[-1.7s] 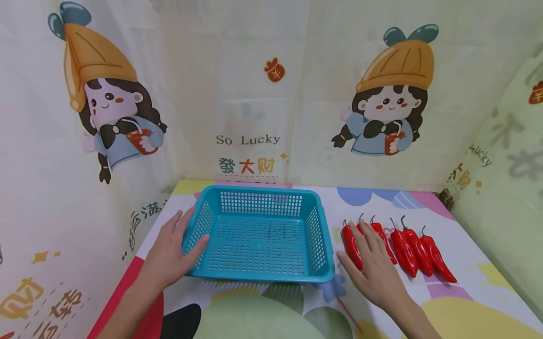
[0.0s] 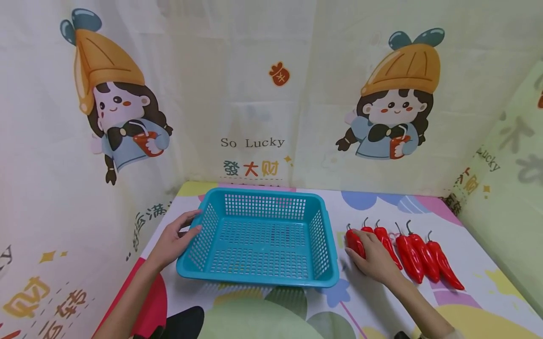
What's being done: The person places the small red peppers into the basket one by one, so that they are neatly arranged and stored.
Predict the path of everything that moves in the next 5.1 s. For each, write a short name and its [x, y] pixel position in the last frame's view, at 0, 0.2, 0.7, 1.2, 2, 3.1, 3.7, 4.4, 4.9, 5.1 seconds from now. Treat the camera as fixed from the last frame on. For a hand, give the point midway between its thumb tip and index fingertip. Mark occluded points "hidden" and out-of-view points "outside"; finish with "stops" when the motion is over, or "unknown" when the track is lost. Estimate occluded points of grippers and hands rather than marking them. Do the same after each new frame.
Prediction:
small red pepper: [355, 245] [354, 245] [351, 249] [352, 250] [355, 238] [338, 216] [324, 212] [303, 213] [290, 213] [286, 213]
right hand: [351, 247] [351, 247] [348, 249] [351, 248] [355, 233] [340, 209] [326, 205] [304, 206] [291, 205] [286, 204]

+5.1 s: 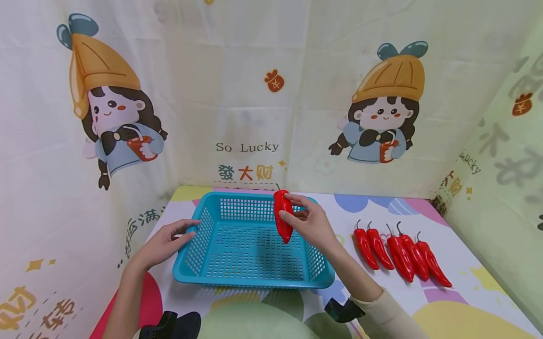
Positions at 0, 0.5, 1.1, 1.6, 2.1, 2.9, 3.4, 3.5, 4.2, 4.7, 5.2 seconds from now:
small red pepper: [283, 216] [272, 217] [260, 218] [249, 220] [241, 224] [229, 233] [226, 239] [225, 240] [218, 255] [226, 256] [227, 255]
right hand: [283, 207] [271, 207] [259, 208] [247, 211] [239, 214] [226, 224] [222, 232] [222, 232] [220, 239] [222, 236] [230, 227]

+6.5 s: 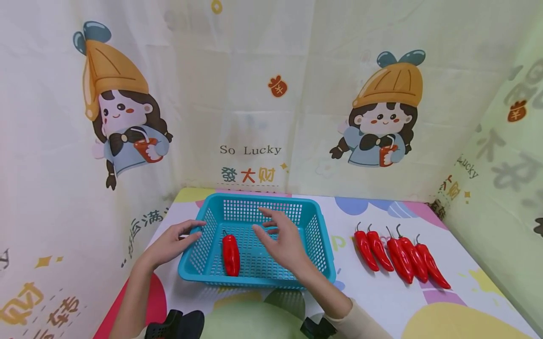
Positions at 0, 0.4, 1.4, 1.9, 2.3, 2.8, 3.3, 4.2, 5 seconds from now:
right hand: [255, 220] [264, 216] [305, 208] [325, 206] [337, 211] [344, 216] [353, 223] [360, 236] [360, 242]

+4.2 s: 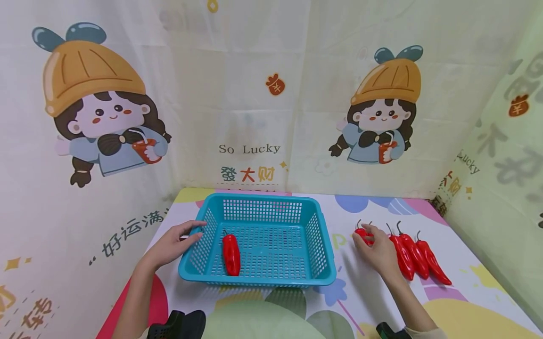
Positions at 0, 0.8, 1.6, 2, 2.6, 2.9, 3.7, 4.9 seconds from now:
small red pepper: [362, 238] [362, 243] [354, 245] [354, 246] [356, 245] [357, 240] [351, 229] [332, 221]
right hand: [360, 233] [360, 239] [354, 242] [354, 243] [356, 242] [357, 237] [353, 227] [336, 218]

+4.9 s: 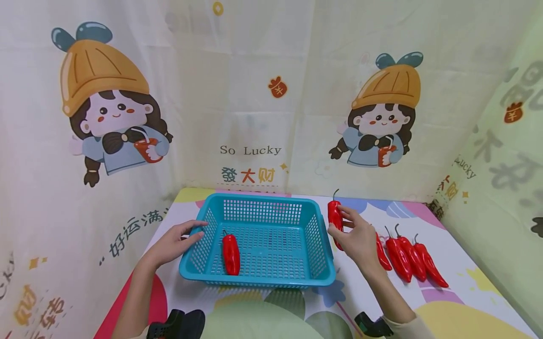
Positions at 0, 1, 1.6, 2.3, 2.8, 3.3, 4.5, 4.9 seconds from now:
small red pepper: [335, 223] [308, 224] [293, 228] [281, 239] [269, 242] [263, 246] [247, 254] [246, 254]
right hand: [336, 220] [307, 222] [291, 226] [277, 236] [266, 239] [258, 244] [246, 248] [243, 252]

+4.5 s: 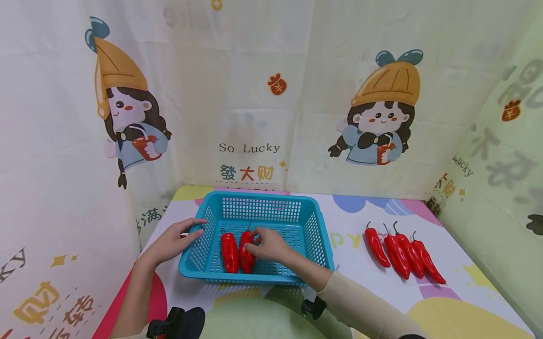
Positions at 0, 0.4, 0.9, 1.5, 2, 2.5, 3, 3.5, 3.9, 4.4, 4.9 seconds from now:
right hand: [246, 245] [243, 250] [245, 245] [259, 239] [271, 234] [285, 230] [300, 222] [311, 218] [318, 216] [329, 213] [352, 208]

